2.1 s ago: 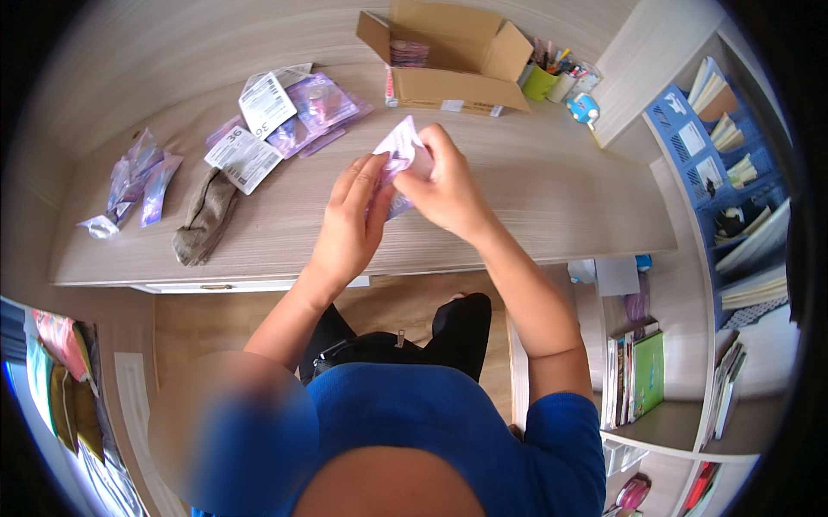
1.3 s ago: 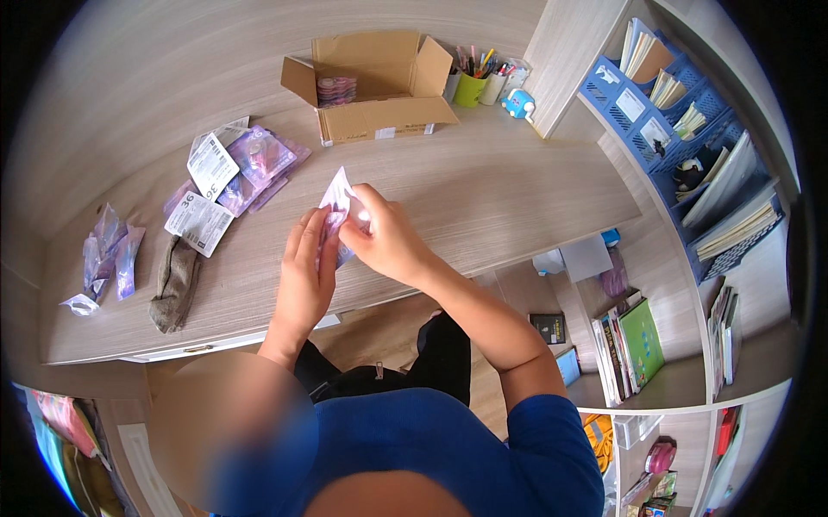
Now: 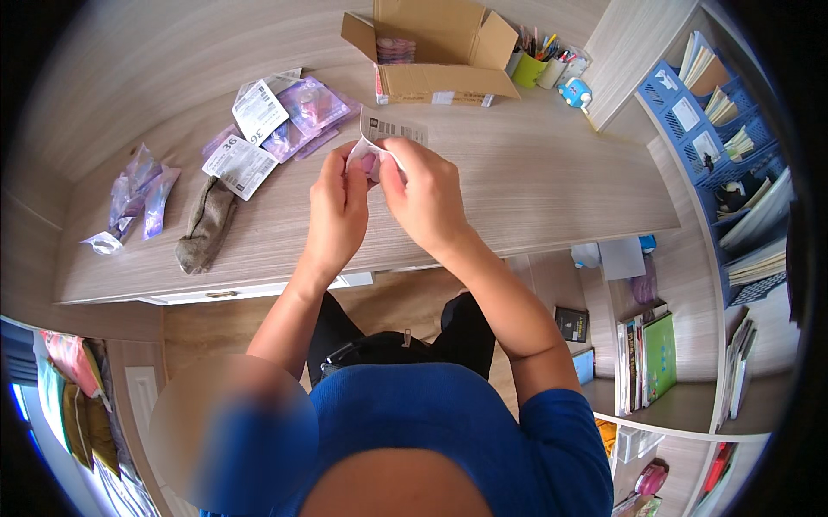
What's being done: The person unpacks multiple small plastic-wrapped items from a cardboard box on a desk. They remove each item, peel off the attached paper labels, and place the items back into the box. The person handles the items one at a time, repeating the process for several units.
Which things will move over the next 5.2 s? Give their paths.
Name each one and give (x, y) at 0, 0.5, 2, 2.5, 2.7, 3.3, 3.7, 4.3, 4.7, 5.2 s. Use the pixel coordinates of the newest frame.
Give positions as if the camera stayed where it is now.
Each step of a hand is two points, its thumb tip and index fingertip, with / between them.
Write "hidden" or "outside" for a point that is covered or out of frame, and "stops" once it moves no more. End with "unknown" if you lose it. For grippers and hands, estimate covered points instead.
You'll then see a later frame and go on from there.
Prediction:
purple blister pack: (378, 145) (379, 147) (379, 212) (361, 232) (359, 223) (238, 193) (194, 222) (90, 253) (92, 241) (86, 214)
pink correction tape dispenser: (367, 164) hidden (355, 182) (361, 197) (362, 181) (470, 179) (468, 183) (514, 195) (527, 195) (529, 200)
left hand: (358, 160)/(366, 147) (371, 172)/(373, 155) (346, 162)/(345, 142) (347, 174)/(356, 160) (336, 166)/(347, 160) (207, 186)/(202, 171) (165, 221)/(165, 210) (80, 262)/(78, 255) (79, 244)/(74, 243) (72, 225)/(62, 215)
right hand: (388, 159)/(386, 146) (383, 158)/(386, 140) (408, 188)/(414, 166) (364, 224)/(364, 183) (374, 197)/(366, 178) (507, 185)/(479, 176) (493, 190)/(475, 186) (536, 205)/(517, 192) (546, 209)/(525, 192) (547, 212)/(531, 199)

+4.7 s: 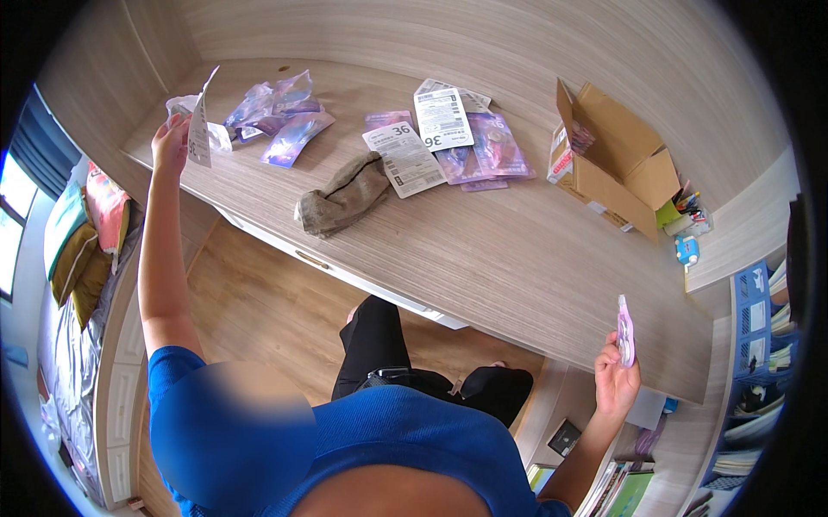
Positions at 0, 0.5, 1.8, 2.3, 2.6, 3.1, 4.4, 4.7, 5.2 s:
purple blister pack: (199, 125) (208, 96) (231, 113) stops
pink correction tape dispenser: (625, 331) (625, 337) (577, 302) (663, 196) (600, 148) (577, 160) hidden hidden hidden
purple blister pack with correction tape: (497, 145) (497, 145) (497, 145) (497, 145) (497, 145) (497, 145) (546, 106) (608, 258) (553, 330)
left hand: (186, 120)/(180, 114) (188, 97)/(182, 81) (545, 287)/(572, 292) (522, 248)/(534, 251) (517, 253)/(530, 257) (521, 254)/(535, 258) (523, 245)/(533, 246) (527, 279)/(532, 282) (564, 343)/(581, 282)
right hand: (633, 350)/(624, 328) (632, 353)/(627, 336) (591, 314)/(581, 299) (676, 199)/(672, 200) (606, 146)/(603, 148) (581, 154)/(576, 149) (588, 154)/(588, 134) (664, 241)/(656, 226) (612, 288)/(616, 265)

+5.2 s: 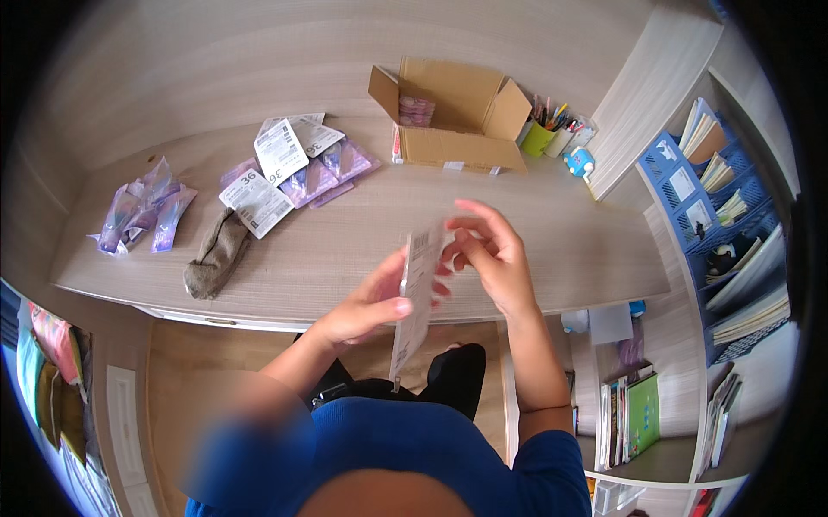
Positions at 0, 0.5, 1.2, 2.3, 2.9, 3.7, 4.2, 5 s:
purple blister pack with correction tape: (415, 297) (403, 252) (390, 249) (400, 248) (428, 269) (438, 281) (430, 274) (429, 261)
left hand: (414, 306)/(429, 242) (417, 302)/(390, 227) (402, 280)/(414, 256) (406, 277)/(419, 255) (427, 296)/(427, 269) (416, 301)/(414, 279) (416, 299)/(411, 288) (415, 295)/(416, 286)
right hand: (461, 233)/(457, 209) (462, 286)/(447, 260) (444, 287)/(438, 265) (445, 290)/(438, 280) (444, 299)/(438, 291) (436, 304)/(432, 295) (434, 304)/(432, 297) (427, 298)/(431, 287)

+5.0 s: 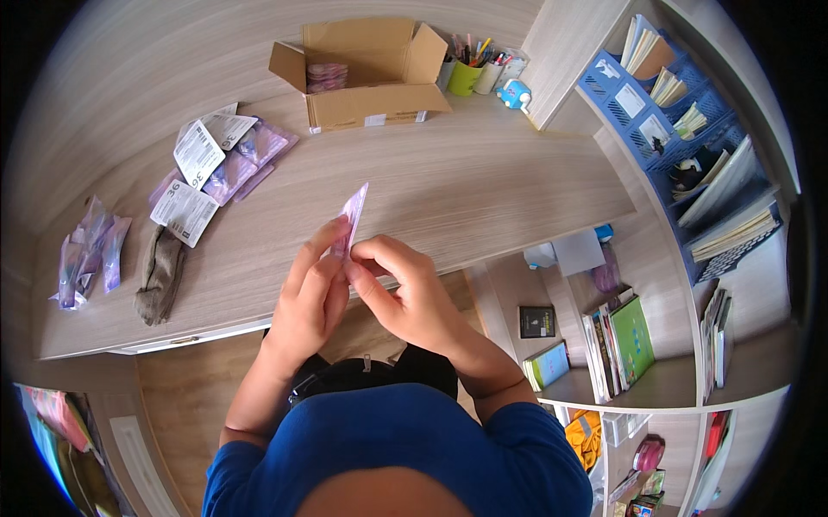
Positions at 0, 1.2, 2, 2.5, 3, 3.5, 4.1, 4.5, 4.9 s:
purple blister pack with correction tape: (349, 230) (340, 228) (336, 240) (332, 232) (353, 248) (352, 246) (352, 246) (347, 241) (335, 236)
left hand: (344, 269)/(340, 260) (349, 275)/(340, 250) (342, 273)/(330, 262) (338, 278)/(331, 267) (324, 264)/(327, 252) (356, 253)/(335, 222) (307, 227)/(335, 222) (291, 214)/(326, 201) (256, 193)/(285, 184)
right hand: (353, 271)/(355, 258) (365, 267)/(364, 260) (361, 271)/(357, 262) (358, 273)/(351, 263) (389, 236)/(380, 236) (376, 209)/(372, 202) (376, 193)/(368, 172) (369, 189)/(363, 171) (378, 179)/(377, 160)

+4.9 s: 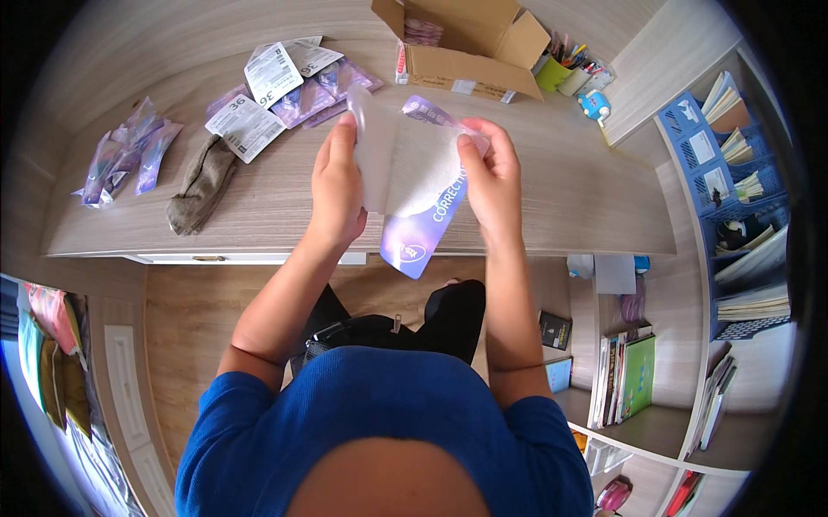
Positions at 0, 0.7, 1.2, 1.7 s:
purple blister pack with correction tape: (414, 184) (397, 183) (404, 163) (406, 166)
left hand: (344, 118)/(373, 119) (369, 129)/(378, 144) (367, 134)/(376, 143) (356, 127)/(373, 138)
right hand: (471, 139)/(474, 121) (389, 172)/(384, 147) (381, 173)/(384, 148) (393, 149)/(401, 145)

